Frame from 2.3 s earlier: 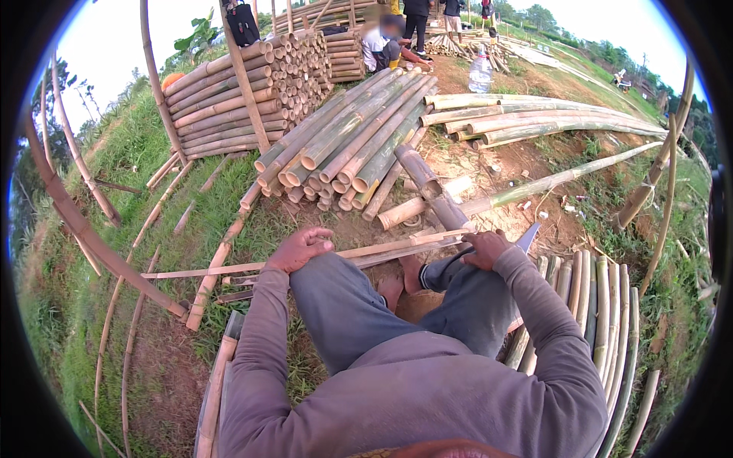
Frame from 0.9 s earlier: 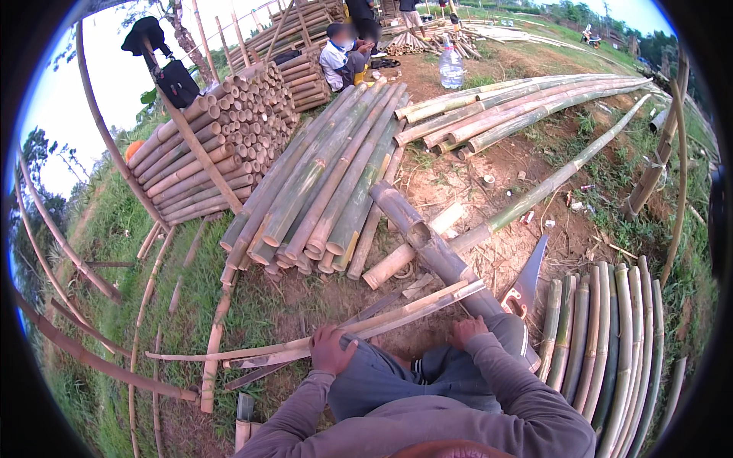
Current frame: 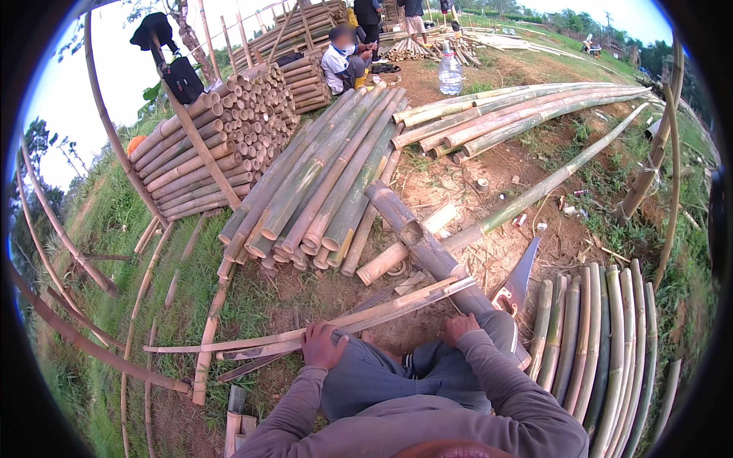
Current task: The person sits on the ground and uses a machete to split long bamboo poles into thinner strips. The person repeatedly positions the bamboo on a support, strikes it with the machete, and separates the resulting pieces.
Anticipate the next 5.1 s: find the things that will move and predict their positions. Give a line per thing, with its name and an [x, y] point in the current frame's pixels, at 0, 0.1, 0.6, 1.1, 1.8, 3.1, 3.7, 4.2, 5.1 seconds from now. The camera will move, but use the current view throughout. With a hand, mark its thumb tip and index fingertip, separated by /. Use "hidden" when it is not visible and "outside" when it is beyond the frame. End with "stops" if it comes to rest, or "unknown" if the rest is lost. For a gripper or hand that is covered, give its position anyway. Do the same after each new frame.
left hand: [347, 340]/[336, 329] [347, 340]/[336, 329] [346, 340]/[335, 329] [339, 334]/[329, 325] [294, 357]/[300, 352] [295, 312]/[304, 306] [287, 313]/[298, 307] stops
right hand: [446, 330]/[449, 325] [446, 330]/[449, 326] [442, 334]/[450, 326] [443, 330]/[450, 319] [494, 300]/[511, 273] [461, 299]/[463, 281] [464, 296]/[470, 279] [466, 296]/[471, 279] [469, 301]/[474, 284]

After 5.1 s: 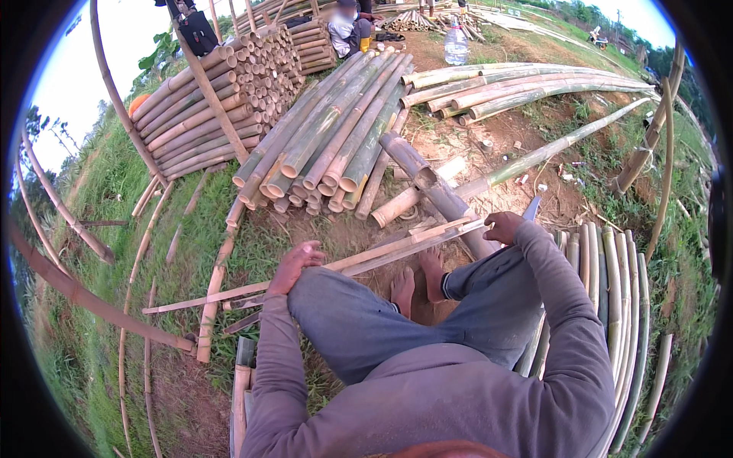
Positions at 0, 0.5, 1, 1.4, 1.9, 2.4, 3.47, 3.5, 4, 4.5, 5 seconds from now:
long green bamboo pole: [545, 151] [545, 151] [545, 151] [545, 151] [545, 151] [545, 151] [538, 163] [538, 162] [517, 148] [429, 192] [367, 215]
left hand: [307, 245]/[318, 243] [244, 224]/[228, 202] [215, 326]/[137, 193] [190, 149]/outside [317, 146]/[304, 20] unknown
right hand: [484, 238]/[486, 225] [610, 155]/[622, 97] unknown

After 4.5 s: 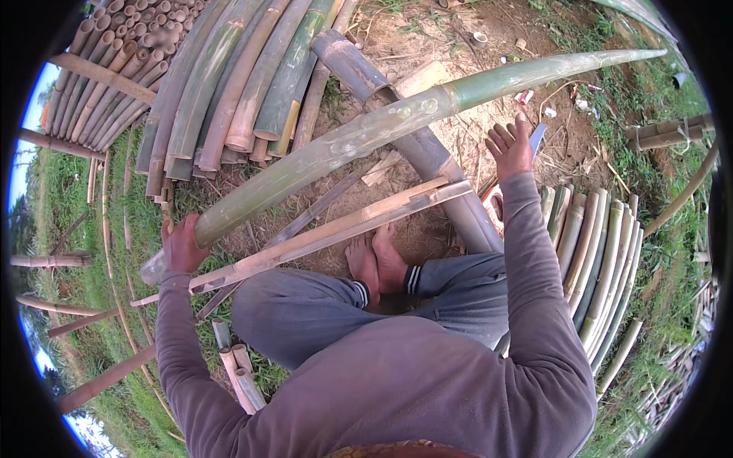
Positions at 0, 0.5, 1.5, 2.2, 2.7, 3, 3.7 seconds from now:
long green bamboo pole: [389, 121] [302, 161] [310, 208] [339, 163] [335, 141] [326, 129] [326, 129]
long thin tan bamboo strip: [309, 237] [309, 237] [262, 264] [302, 259] [297, 265] [299, 260] [213, 242]
pale grey split bamboo slat: [332, 239] [332, 239] [354, 254] [334, 275] stops
left hand: [206, 246]/[196, 215] [229, 256]/[207, 250] [291, 252]/[284, 247] [258, 238]/[238, 235] [301, 274]/[285, 257] [302, 260]/[291, 251] [278, 238]/[258, 227]
right hand: [514, 115]/[500, 122] [340, 126]/[339, 128] [386, 230]/[379, 212] [354, 158]/[334, 145] [332, 172]/[310, 146] [382, 243]/[380, 218] [411, 180]/[398, 154]

